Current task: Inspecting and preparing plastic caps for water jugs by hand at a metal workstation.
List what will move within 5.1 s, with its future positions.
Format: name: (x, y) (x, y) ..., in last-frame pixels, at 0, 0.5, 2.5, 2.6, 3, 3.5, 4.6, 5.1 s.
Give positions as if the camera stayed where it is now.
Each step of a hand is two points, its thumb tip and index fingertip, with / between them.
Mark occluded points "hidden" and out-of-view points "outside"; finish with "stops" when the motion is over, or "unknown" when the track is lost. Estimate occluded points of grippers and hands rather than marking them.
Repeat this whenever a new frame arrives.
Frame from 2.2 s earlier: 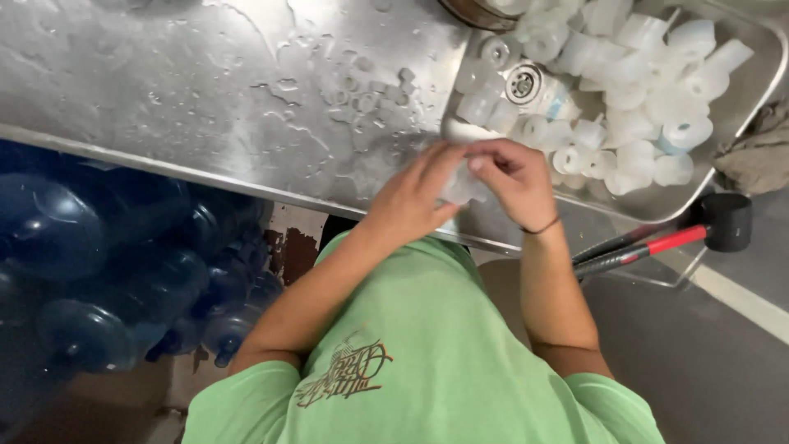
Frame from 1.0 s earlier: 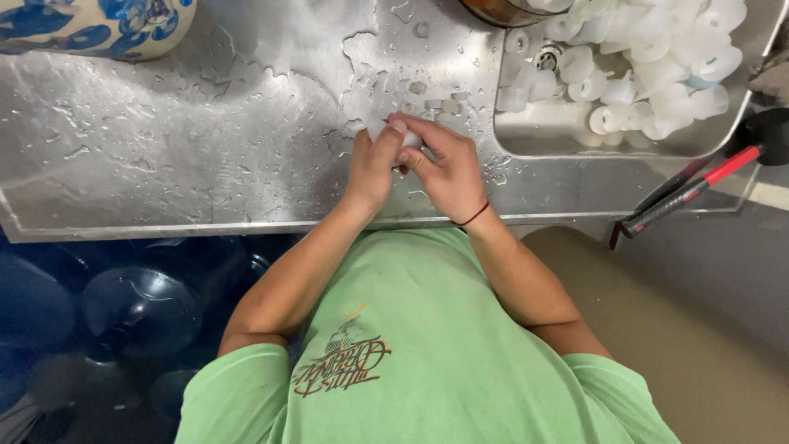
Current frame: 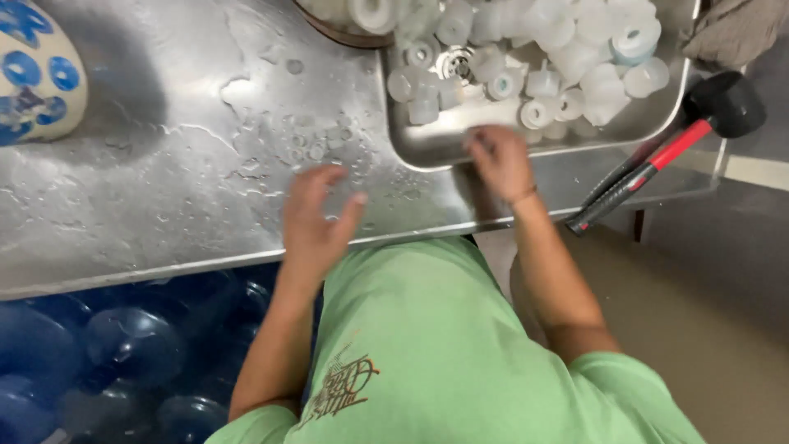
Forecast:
white plastic jug cap: (488, 63) (407, 181) hidden hidden hidden hidden hidden hidden
white plastic jug cap: (505, 84) (505, 84) (505, 84) (505, 84) (505, 84) (462, 125) (226, 185) (203, 213)
left hand: (360, 196)/(343, 173) (435, 207)/(378, 154) unknown
right hand: (468, 142)/(469, 138) (439, 184)/(424, 182) (343, 184)/(343, 169) (386, 191)/(383, 179) (494, 137)/(497, 121) (476, 140)/(470, 134) (218, 202)/(227, 169) (230, 220)/(214, 174)

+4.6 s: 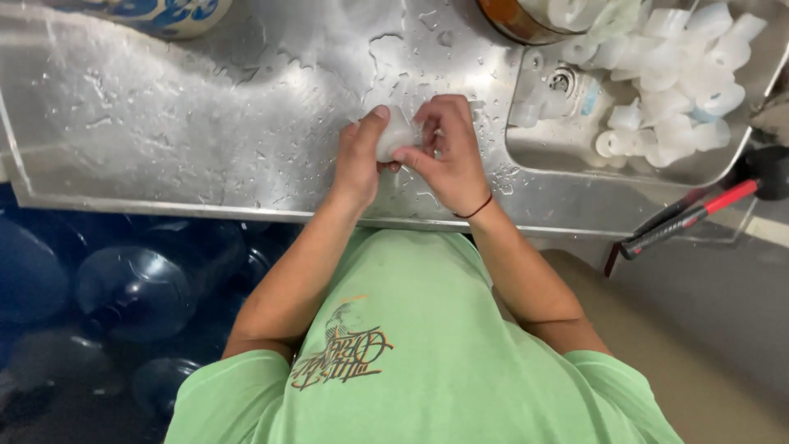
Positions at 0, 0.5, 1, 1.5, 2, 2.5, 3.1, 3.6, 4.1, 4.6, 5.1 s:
white plastic jug cap: (397, 136) (395, 157) hidden hidden hidden hidden hidden hidden hidden hidden hidden
white plastic jug cap: hidden hidden hidden (572, 120) (530, 179) (417, 166) (419, 140) (410, 155) (450, 184) (474, 190) hidden
left hand: (386, 110)/(401, 134) (400, 145)/(395, 149) unknown
right hand: (394, 149)/(410, 120) (408, 170)/(409, 121) (498, 200)/(488, 191) (556, 136)/(572, 109) (565, 184)/(557, 140) (470, 132)/(476, 125) (417, 158)/(449, 115) (409, 163)/(411, 142) (457, 195)/(454, 151) (509, 195)/(487, 160) (581, 186)/(569, 177)

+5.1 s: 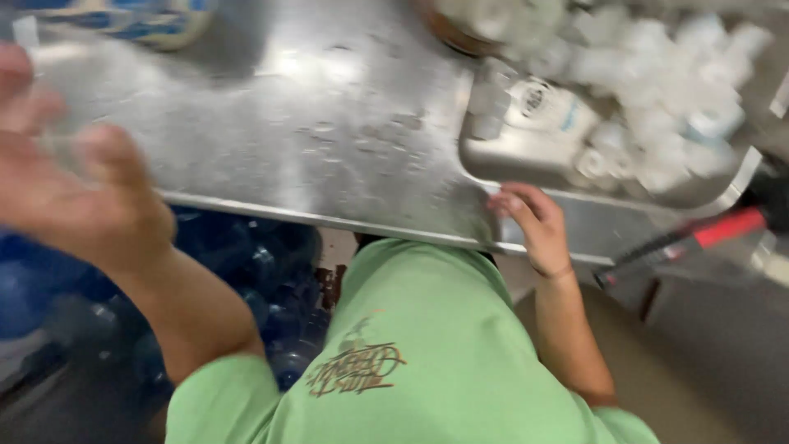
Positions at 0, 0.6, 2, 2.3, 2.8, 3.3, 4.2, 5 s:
white plastic jug cap: hidden hidden (329, 169) (293, 168) hidden hidden hidden hidden
white plastic jug cap: hidden hidden (525, 93) (525, 93) (525, 93) (524, 98) (344, 140) (341, 141)
left hand: (191, 141)/(116, 80) (475, 241)/(468, 214) (331, 142)/(346, 172) (294, 160)/(293, 149) (149, 76)/(141, 68) (506, 230)/(508, 209) (336, 128)/(345, 145) (326, 112)/(353, 136)
right hand: (508, 196)/(501, 187) (567, 79)/(566, 62) (316, 166)/(314, 140) (323, 180)/(330, 128) (452, 197)/(450, 183) (532, 121)/(530, 112) (369, 168)/(367, 147) (363, 170)/(367, 153)

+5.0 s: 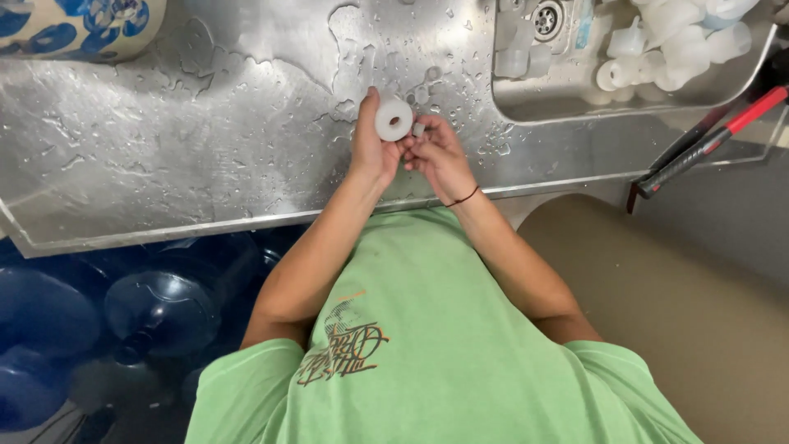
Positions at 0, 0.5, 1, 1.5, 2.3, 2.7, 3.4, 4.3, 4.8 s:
white plastic jug cap: (393, 120) (408, 130) (418, 136) (415, 147) (418, 153) (412, 168) (359, 152) (416, 143) (379, 154)
small translucent cap plug: (418, 128) (415, 142) hidden hidden hidden (436, 186) hidden hidden hidden
left hand: (371, 92)/(399, 111) (394, 98)/(410, 118) (415, 105)/(420, 130) (414, 112)/(421, 131) (408, 142)/(424, 170) (410, 154)/(428, 174) (355, 144)/(354, 134) (423, 130)/(418, 157) (393, 151)/(383, 172)
right hand: (415, 145)/(415, 126) (409, 150)/(422, 138) (417, 151)/(421, 101) (408, 157)/(398, 118) (405, 186)/(413, 126) (405, 202)/(406, 141) outside (424, 167)/(441, 157) (380, 168)/(375, 138)

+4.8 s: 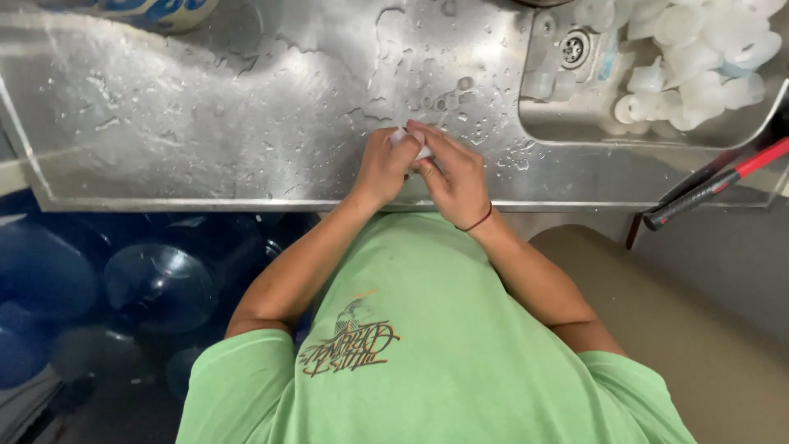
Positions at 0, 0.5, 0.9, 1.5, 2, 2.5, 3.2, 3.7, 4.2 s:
white plastic jug cap: hidden hidden hidden (538, 139) (404, 154) (409, 132) (421, 133) (295, 92) hidden
left hand: (422, 145)/(409, 165) outside (445, 162)/(434, 144) (551, 163)/(532, 111) (396, 144)/(386, 138) (415, 115)/(414, 132) (417, 114)/(418, 126) (287, 99)/(211, 131) (452, 148)/(434, 126)
right hand: (410, 158)/(409, 129) (505, 152)/(498, 146) (578, 95)/(585, 74) (560, 145)/(550, 121) (439, 81)/(423, 80) (415, 151)/(412, 101) (413, 150)/(420, 109) (573, 145)/(554, 140) (633, 121)/(615, 153)

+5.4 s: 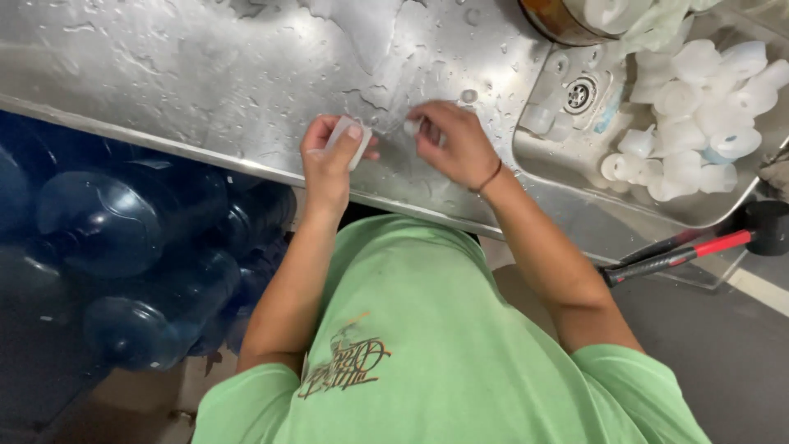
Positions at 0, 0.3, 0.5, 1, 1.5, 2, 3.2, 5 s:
white plastic jug cap: (350, 142) (374, 121) (382, 119) (398, 136) (392, 156) hidden hidden hidden
small translucent cap plug: (412, 126) (397, 144) (401, 137) (400, 151) hidden hidden hidden hidden
left hand: (356, 128)/(349, 129) (381, 102)/(377, 116) (379, 87)/(380, 107) (404, 106)/(401, 126) (402, 136)/(402, 148) unknown
right hand: (417, 138)/(407, 116) (396, 144)/(395, 138) (398, 152)/(411, 140) (396, 150)/(412, 138) (390, 159)/(398, 128) (492, 199)/(486, 191) (460, 130)/(461, 107) (455, 190)/(452, 178)

